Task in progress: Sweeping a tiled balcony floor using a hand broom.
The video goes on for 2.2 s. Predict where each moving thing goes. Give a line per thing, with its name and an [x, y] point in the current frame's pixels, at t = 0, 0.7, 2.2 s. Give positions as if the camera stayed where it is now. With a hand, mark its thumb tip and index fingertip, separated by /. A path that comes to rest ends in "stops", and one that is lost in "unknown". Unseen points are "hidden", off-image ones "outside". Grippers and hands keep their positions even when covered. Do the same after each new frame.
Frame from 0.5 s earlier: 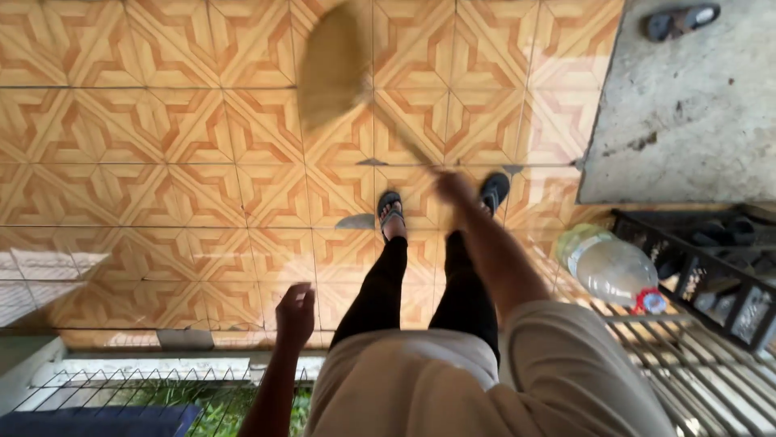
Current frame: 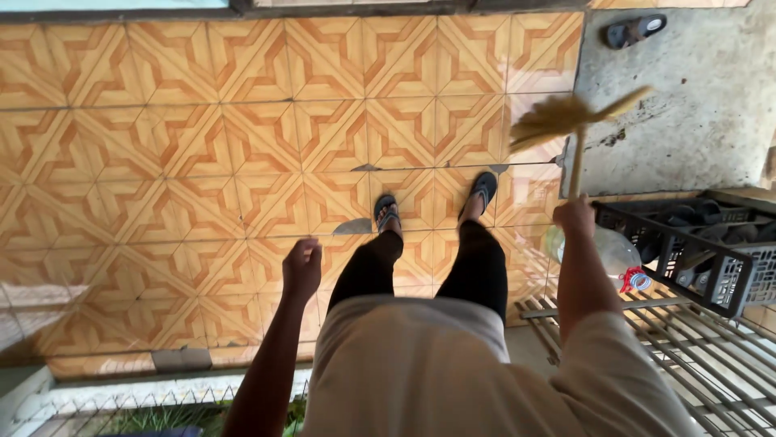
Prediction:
straw broom with wooden handle: [581, 123] [261, 248] [283, 347]
left hand: [318, 248]/[316, 243] [313, 314]/[309, 308] [454, 140]/[454, 136]
right hand: [543, 209]/[546, 200] [360, 277]/[349, 271] [257, 342]/[256, 344]

